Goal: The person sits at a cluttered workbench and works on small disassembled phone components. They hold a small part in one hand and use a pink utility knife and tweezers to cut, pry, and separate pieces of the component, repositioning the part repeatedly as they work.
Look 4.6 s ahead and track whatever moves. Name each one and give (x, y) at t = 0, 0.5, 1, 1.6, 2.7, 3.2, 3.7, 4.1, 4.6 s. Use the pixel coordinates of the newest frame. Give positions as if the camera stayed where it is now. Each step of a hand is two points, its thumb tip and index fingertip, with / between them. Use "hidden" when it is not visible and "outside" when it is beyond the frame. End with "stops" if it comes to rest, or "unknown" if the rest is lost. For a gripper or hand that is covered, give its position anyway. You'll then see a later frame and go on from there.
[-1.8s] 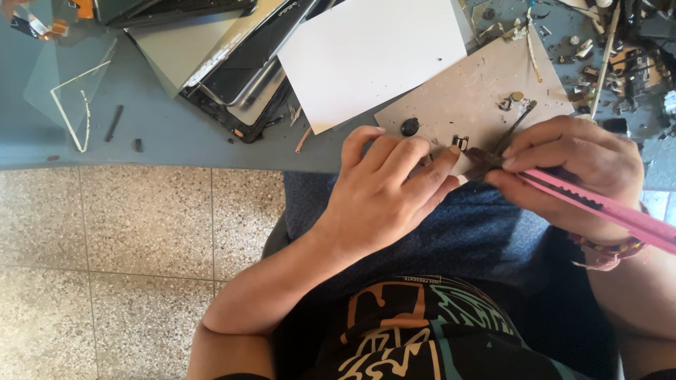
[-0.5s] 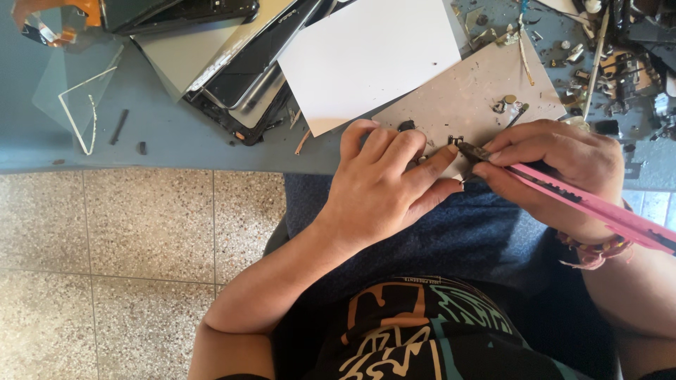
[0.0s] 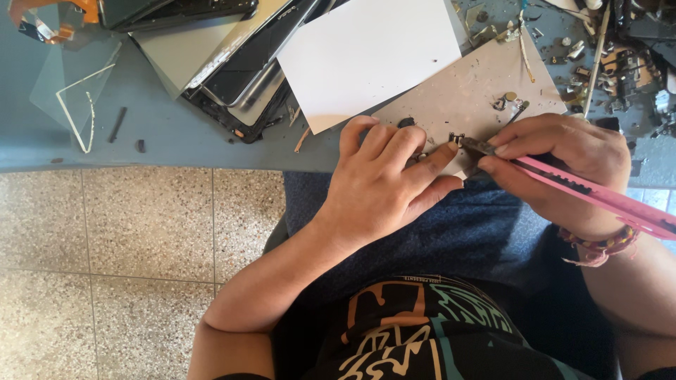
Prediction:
pink utility knife: (581, 190) (576, 191) (580, 185) (580, 182) (579, 184) (574, 189) (570, 190) (563, 197) (555, 202)
left hand: (459, 189)/(447, 155) (458, 188)/(447, 153) (457, 188)/(447, 153) (458, 187)/(449, 155) (457, 183)/(449, 149) (457, 185)/(448, 151) (458, 182)/(446, 148) (452, 164)/(439, 143) (451, 164)/(439, 146)
right hand: (481, 163)/(509, 150) (479, 163)/(504, 153) (481, 168)/(503, 154) (482, 164)/(506, 152) (480, 165)/(505, 153) (476, 157)/(500, 147) (473, 158)/(496, 145) (469, 171)/(489, 154) (477, 173)/(489, 159)

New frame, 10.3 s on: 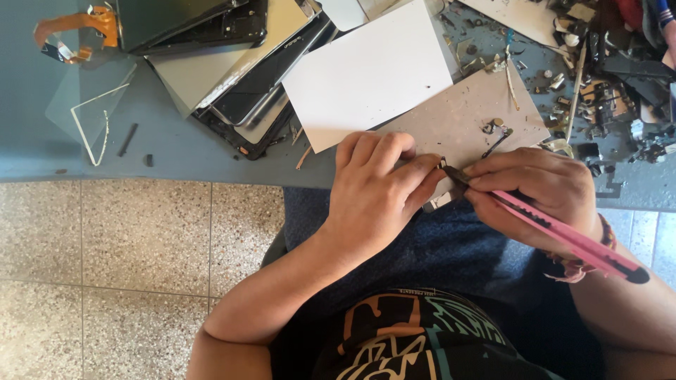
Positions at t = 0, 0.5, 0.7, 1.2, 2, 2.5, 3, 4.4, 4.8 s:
pink utility knife: (543, 222) (533, 218) (544, 218) (541, 215) (543, 216) (544, 220) (544, 222) (530, 235) (531, 234)

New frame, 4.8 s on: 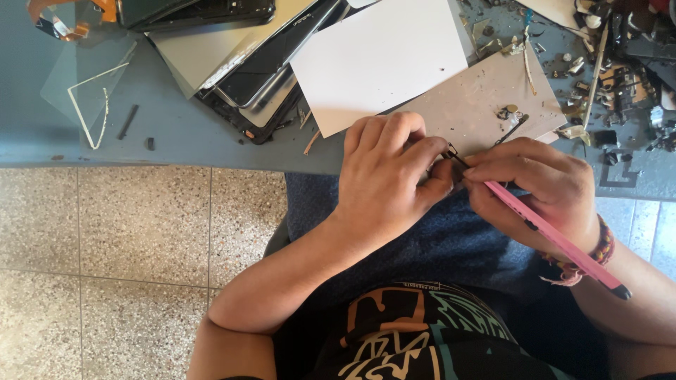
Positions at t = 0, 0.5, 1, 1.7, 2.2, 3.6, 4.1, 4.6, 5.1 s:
pink utility knife: (541, 225) (542, 227) (540, 220) (522, 226) (559, 215) (559, 205) (555, 200) (564, 200) (564, 198)
right hand: (473, 185)/(475, 173) (478, 186)/(485, 181) (474, 182)/(476, 175) (466, 186)/(470, 179) (490, 176)/(498, 165) (481, 170)/(502, 162) stops

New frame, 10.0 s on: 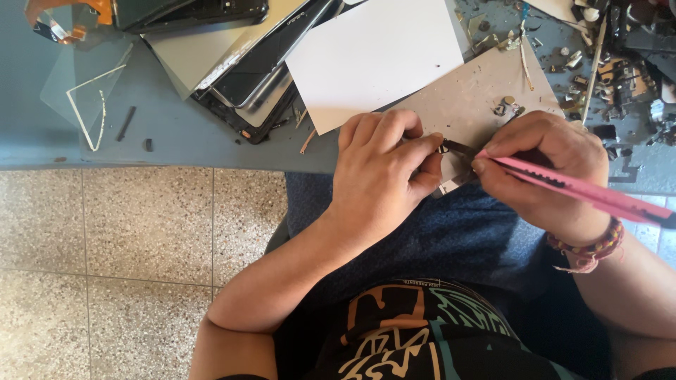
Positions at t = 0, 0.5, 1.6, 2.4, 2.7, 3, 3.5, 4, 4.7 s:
pink utility knife: (563, 182) (570, 188) (565, 181) (540, 201) (553, 200) (560, 198) (535, 220) (514, 224) (545, 212)
right hand: (479, 159)/(499, 151) (479, 166)/(498, 157) (481, 165)/(499, 153) (468, 173)/(488, 164) (474, 170)/(496, 163) (478, 168)/(500, 160) (470, 178)/(490, 172) (458, 179)/(475, 178) (482, 168)/(499, 169)

